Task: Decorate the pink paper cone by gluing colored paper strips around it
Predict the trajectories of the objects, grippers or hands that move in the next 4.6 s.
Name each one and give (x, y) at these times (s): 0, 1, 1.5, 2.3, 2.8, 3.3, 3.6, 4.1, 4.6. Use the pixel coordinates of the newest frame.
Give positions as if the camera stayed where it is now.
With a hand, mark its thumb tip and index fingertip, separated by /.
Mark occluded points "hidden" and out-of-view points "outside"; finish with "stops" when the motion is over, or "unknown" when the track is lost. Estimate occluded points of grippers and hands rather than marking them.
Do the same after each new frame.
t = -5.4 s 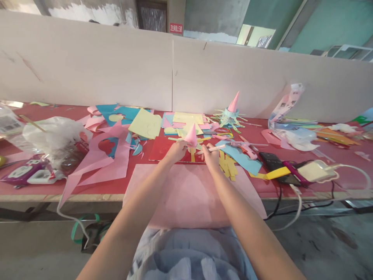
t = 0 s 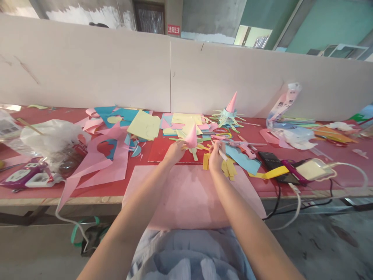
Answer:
white and pink glue pen: hidden (203, 156) (215, 145) (217, 147) (213, 145) (210, 146) stops

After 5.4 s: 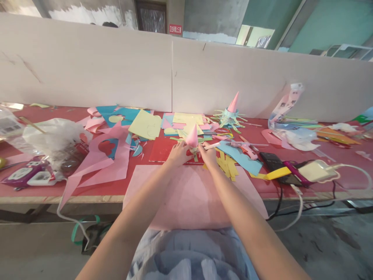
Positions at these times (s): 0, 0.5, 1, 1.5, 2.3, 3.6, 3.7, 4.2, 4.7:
white and pink glue pen: (212, 145) (212, 145) (215, 146) (217, 147) (214, 148) (214, 146) (213, 146) (219, 148) (219, 148)
left hand: (193, 156)/(193, 150) (193, 156)/(192, 150) (193, 156)/(192, 150) (194, 155)/(193, 149) (194, 157)/(193, 152) (194, 159)/(194, 151) (195, 159)/(194, 152) (193, 153)/(194, 149) (189, 149)/(195, 147)
right hand: (200, 146)/(202, 152) (200, 147)/(203, 152) (203, 145)/(205, 151) (205, 143)/(206, 151) (201, 146)/(203, 153) (202, 148)/(205, 154) (203, 147)/(206, 153) (207, 143)/(208, 150) (209, 141)/(208, 148)

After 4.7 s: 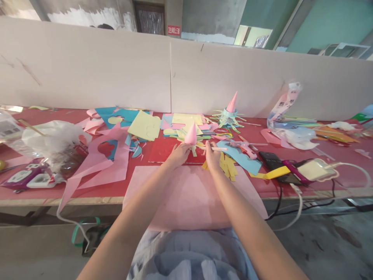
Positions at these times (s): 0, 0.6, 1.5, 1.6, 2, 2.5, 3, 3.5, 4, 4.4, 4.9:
white and pink glue pen: (219, 149) (218, 148) (212, 149) stops
left hand: (188, 150)/(194, 147) (190, 153)/(192, 147) (193, 156)/(193, 150) (193, 156)/(193, 150) (193, 156)/(193, 150) (193, 156)/(193, 150) (191, 154)/(193, 150) stops
right hand: (208, 141)/(207, 148) (207, 142)/(207, 148) (198, 146)/(200, 153) (198, 146)/(200, 153) (199, 147)/(201, 153) (199, 148)/(200, 154) (202, 147)/(203, 153) (199, 148)/(200, 153) (198, 146)/(201, 153) (196, 147)/(200, 154) (199, 148)/(201, 153)

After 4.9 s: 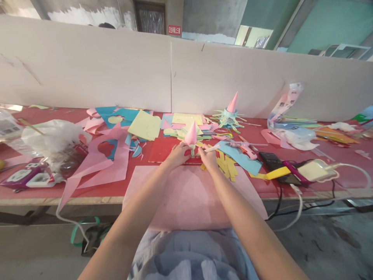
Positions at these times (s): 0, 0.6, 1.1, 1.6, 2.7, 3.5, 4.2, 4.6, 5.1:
white and pink glue pen: (212, 149) (210, 149) (210, 149) (210, 149) (221, 151) (208, 153) (207, 153) (205, 155) (206, 157)
left hand: (190, 155)/(192, 150) (189, 155)/(192, 151) (190, 155)/(192, 151) (190, 155)/(192, 151) (186, 146)/(190, 144) (180, 150)/(188, 147) (192, 149)/(194, 147) (186, 145)/(188, 145) (184, 146)/(187, 147)
right hand: (199, 148)/(201, 153) (198, 149)/(200, 154) (197, 149)/(200, 155) (198, 148)/(200, 154) (213, 141)/(210, 146) (207, 147)/(204, 144) (206, 143)/(204, 141) (201, 148)/(198, 145) (198, 152)/(195, 153)

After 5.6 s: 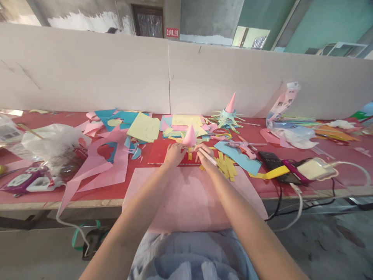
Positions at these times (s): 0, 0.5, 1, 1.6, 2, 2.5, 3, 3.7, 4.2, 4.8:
white and pink glue pen: (207, 156) (209, 151) (207, 150) (199, 153) (214, 151) (209, 149) stops
left hand: (185, 150)/(187, 147) (183, 150)/(187, 148) (182, 151)/(186, 148) (183, 151)/(186, 148) (188, 152)/(188, 148) (188, 155)/(189, 148) stops
right hand: (199, 152)/(195, 151) (206, 149)/(207, 143) (205, 148)/(206, 144) (198, 149)/(199, 147) (210, 142)/(207, 140) (197, 145)/(198, 149) (198, 146)/(198, 150) (195, 147)/(196, 151) (197, 146)/(199, 152) (197, 148)/(200, 153)

